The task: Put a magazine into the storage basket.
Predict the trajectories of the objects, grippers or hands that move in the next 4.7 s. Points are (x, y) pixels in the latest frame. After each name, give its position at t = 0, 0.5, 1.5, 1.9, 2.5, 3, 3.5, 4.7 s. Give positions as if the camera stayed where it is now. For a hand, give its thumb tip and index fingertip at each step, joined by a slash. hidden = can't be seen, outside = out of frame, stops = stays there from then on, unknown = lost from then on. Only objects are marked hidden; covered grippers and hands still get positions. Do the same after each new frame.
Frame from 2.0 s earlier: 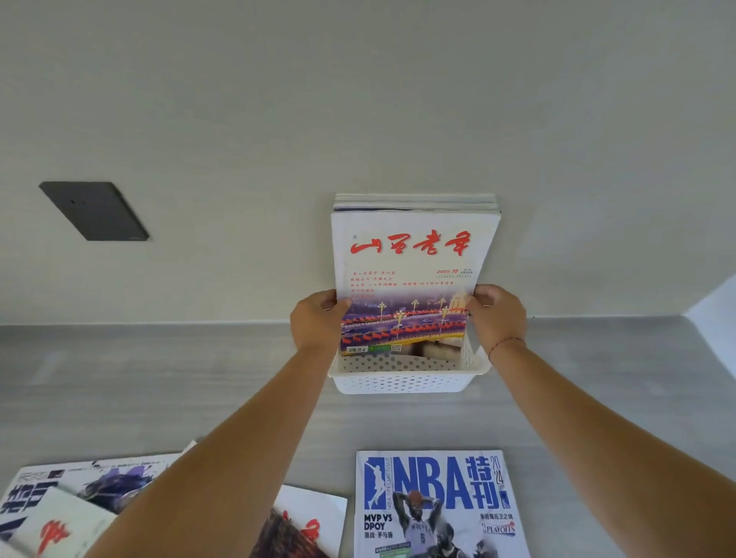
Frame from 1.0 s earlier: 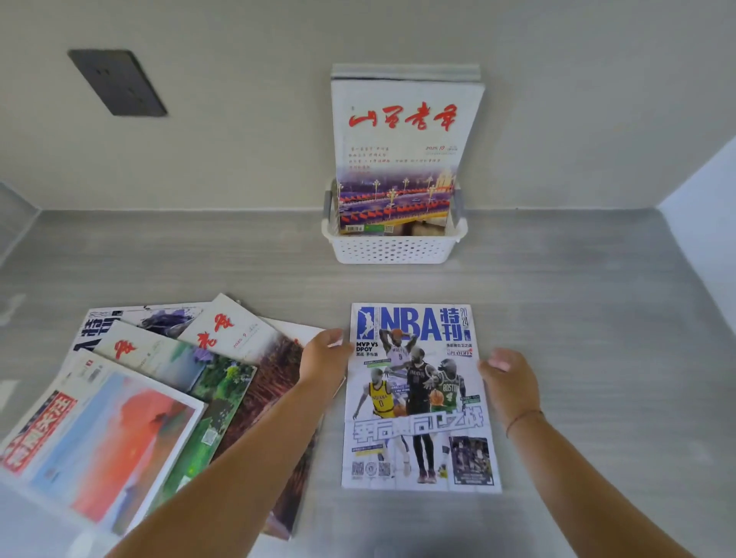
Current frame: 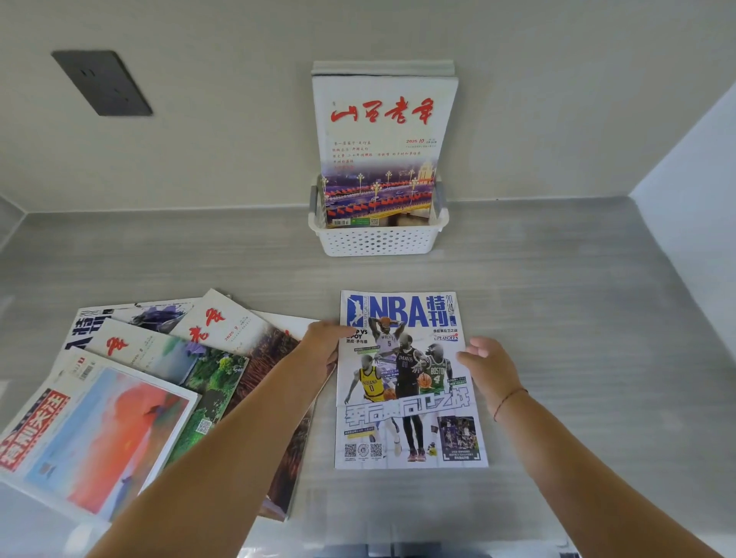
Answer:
NBA magazine with bright blue title and four players: (407, 374) (411, 359) (383, 132) (374, 146) (383, 164) stops
Special Focus magazine with red and blue sky cover: (98, 435) (98, 435) (98, 435) (98, 435) (98, 435) (98, 435) (80, 438) (122, 336)
left hand: (353, 332)/(354, 329) (367, 332)/(377, 321) (330, 153)/(332, 138) (321, 162)/(322, 154) (320, 165)/(330, 161) (262, 239)/(241, 229) (133, 406)/(87, 410) (60, 372)/(65, 355)
right hand: (458, 355)/(469, 336) (450, 340)/(450, 335) (427, 136)/(427, 128) (418, 144)/(417, 135) (420, 162)/(433, 154) (399, 204)/(406, 191) (220, 345)/(220, 322) (187, 323)/(176, 319)

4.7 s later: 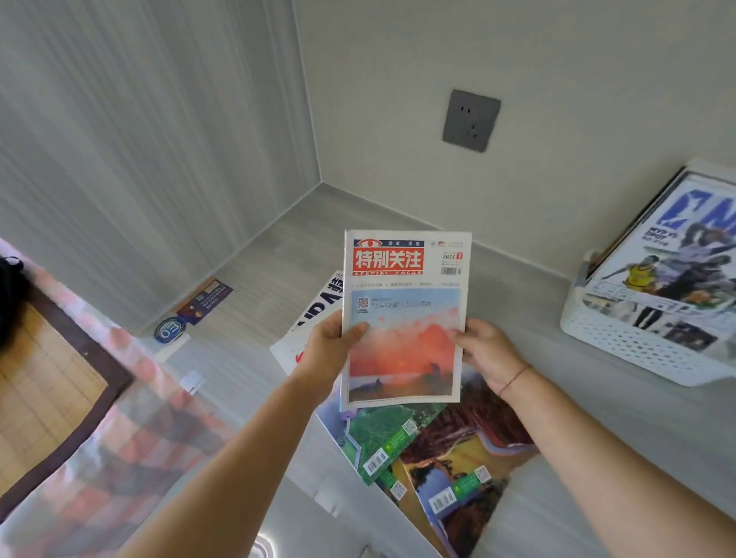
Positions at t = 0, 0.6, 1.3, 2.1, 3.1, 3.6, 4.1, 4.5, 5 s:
Special Focus magazine with red and blue sky cover: (405, 320) outside (709, 272) (681, 280) (681, 280) (681, 280) (681, 280) (681, 280) hidden
white magazine with green landscape cover: (374, 423) (374, 423) (374, 423) (374, 423) (363, 370) (485, 326) outside outside (699, 275)
left hand: (361, 326)/(372, 315) (641, 246)/(662, 242) (609, 252)/(607, 246) (517, 272)/(507, 267) (334, 367)/(330, 362) (423, 317)/(436, 312) (633, 223)/(631, 232) (661, 234)/(665, 235) (608, 254)/(600, 247)
right hand: (442, 333)/(436, 325) outside (722, 310)/(724, 304) (694, 307)/(717, 307) (409, 372)/(417, 349) (523, 344)/(520, 333) outside outside outside

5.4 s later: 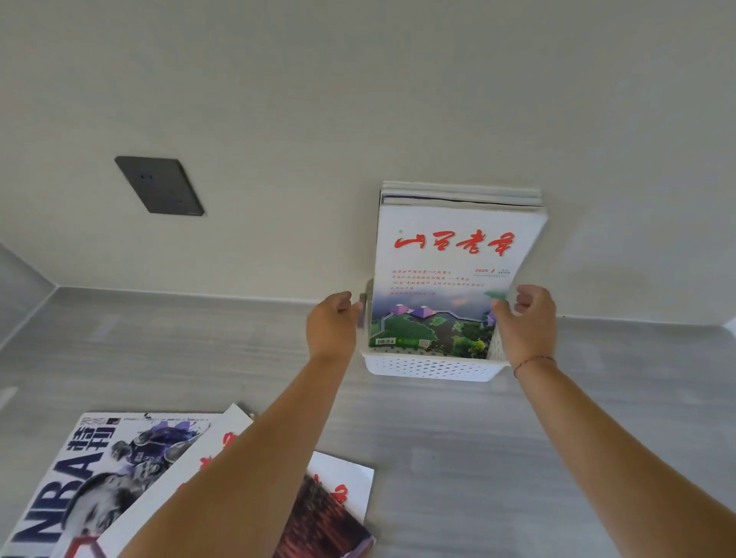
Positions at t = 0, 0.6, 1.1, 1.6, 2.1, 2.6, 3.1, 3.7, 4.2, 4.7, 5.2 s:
white magazine with autumn forest cover: (316, 518) (262, 535) (275, 523) (310, 448) (444, 262) (447, 284) stops
white magazine with autumn forest cover: (345, 486) (345, 486) (345, 486) (345, 486) (345, 486) (345, 486) (345, 486) (345, 486) outside (296, 525) (424, 337)
left hand: (357, 302)/(350, 294) outside outside/(176, 556) (195, 496)/(214, 476) (349, 275)/(361, 272) (382, 280)/(380, 272) (378, 276)/(371, 275) (233, 421)/(224, 417) (202, 543)/(190, 526) (218, 518)/(228, 505) (326, 345)/(332, 342)
right hand: (497, 298)/(513, 289) (290, 500)/(307, 463) (287, 507)/(308, 471) (357, 452)/(345, 445) (507, 295)/(502, 282) (501, 299)/(496, 293) (493, 297)/(502, 297) (371, 391)/(394, 375) (315, 545)/(358, 499) (335, 523)/(352, 490) (475, 360)/(469, 337)

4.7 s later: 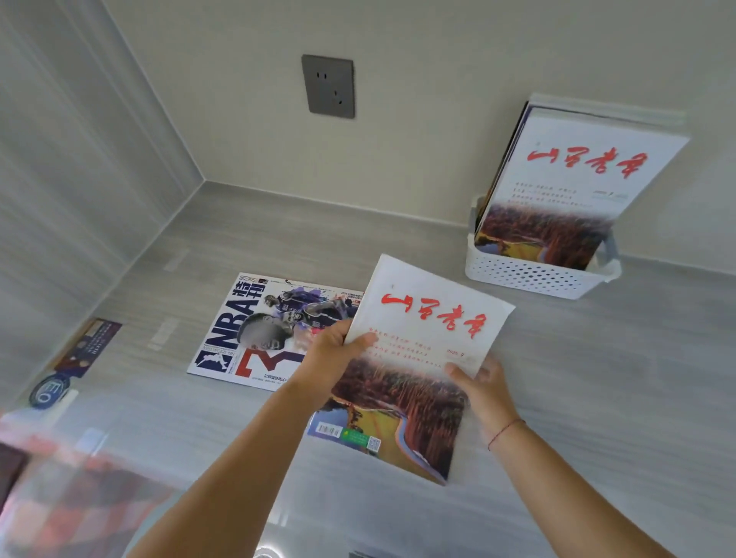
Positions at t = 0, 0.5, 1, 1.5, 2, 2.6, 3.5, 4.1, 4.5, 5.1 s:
white magazine with autumn forest cover: (408, 368) (527, 246) (548, 207) (538, 217) (547, 207) (547, 207) (547, 207) (547, 207) hidden hidden
NBA magazine with a large 3 on the cover: (276, 331) (276, 331) (276, 331) (276, 331) (276, 331) (286, 340) (312, 337) (386, 285) (538, 212) (567, 200)
left hand: (372, 335)/(377, 330) (470, 221)/(478, 218) (510, 178)/(515, 170) (501, 187)/(495, 186) (387, 253)/(371, 249) (257, 362)/(233, 372) (261, 350)/(253, 346) (335, 304)/(344, 294) (473, 211)/(487, 207) (515, 196)/(517, 189)
right hand: (445, 367)/(456, 351) (590, 255)/(589, 235) (625, 204)/(618, 195) (605, 215)/(621, 214) (488, 244)/(501, 238) (330, 317)/(339, 279) (358, 329)/(352, 321) (422, 318)/(415, 293) (579, 250)/(577, 236) (609, 220)/(607, 218)

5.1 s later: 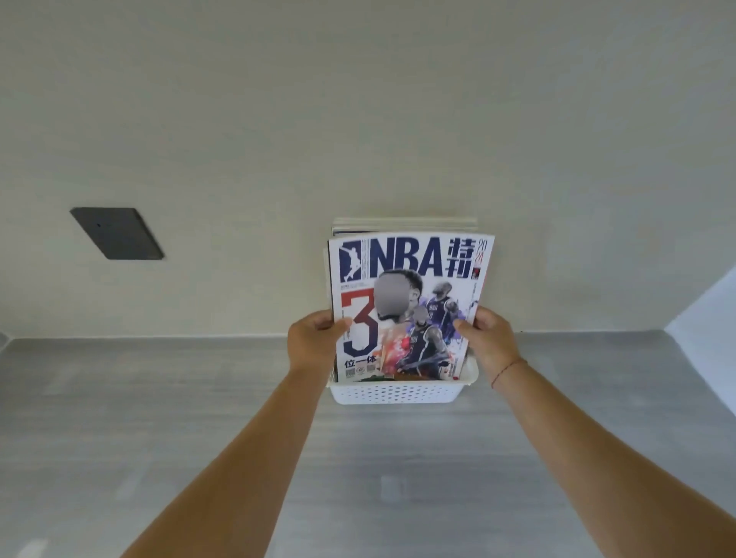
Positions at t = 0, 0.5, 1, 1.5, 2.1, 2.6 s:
NBA magazine with a large 3 on the cover: (405, 311) (403, 318) (402, 320) (456, 360) outside outside
white perforated storage basket: (398, 391) (398, 391) (398, 394) (437, 438) outside outside
left hand: (350, 318)/(348, 312) (361, 323)/(323, 309) (364, 330)/(352, 313) (408, 361)/(394, 339) (659, 482)/(635, 438) outside
right hand: (452, 322)/(449, 320) (441, 318)/(462, 304) (433, 322)/(444, 308) (488, 366)/(499, 345) outside outside

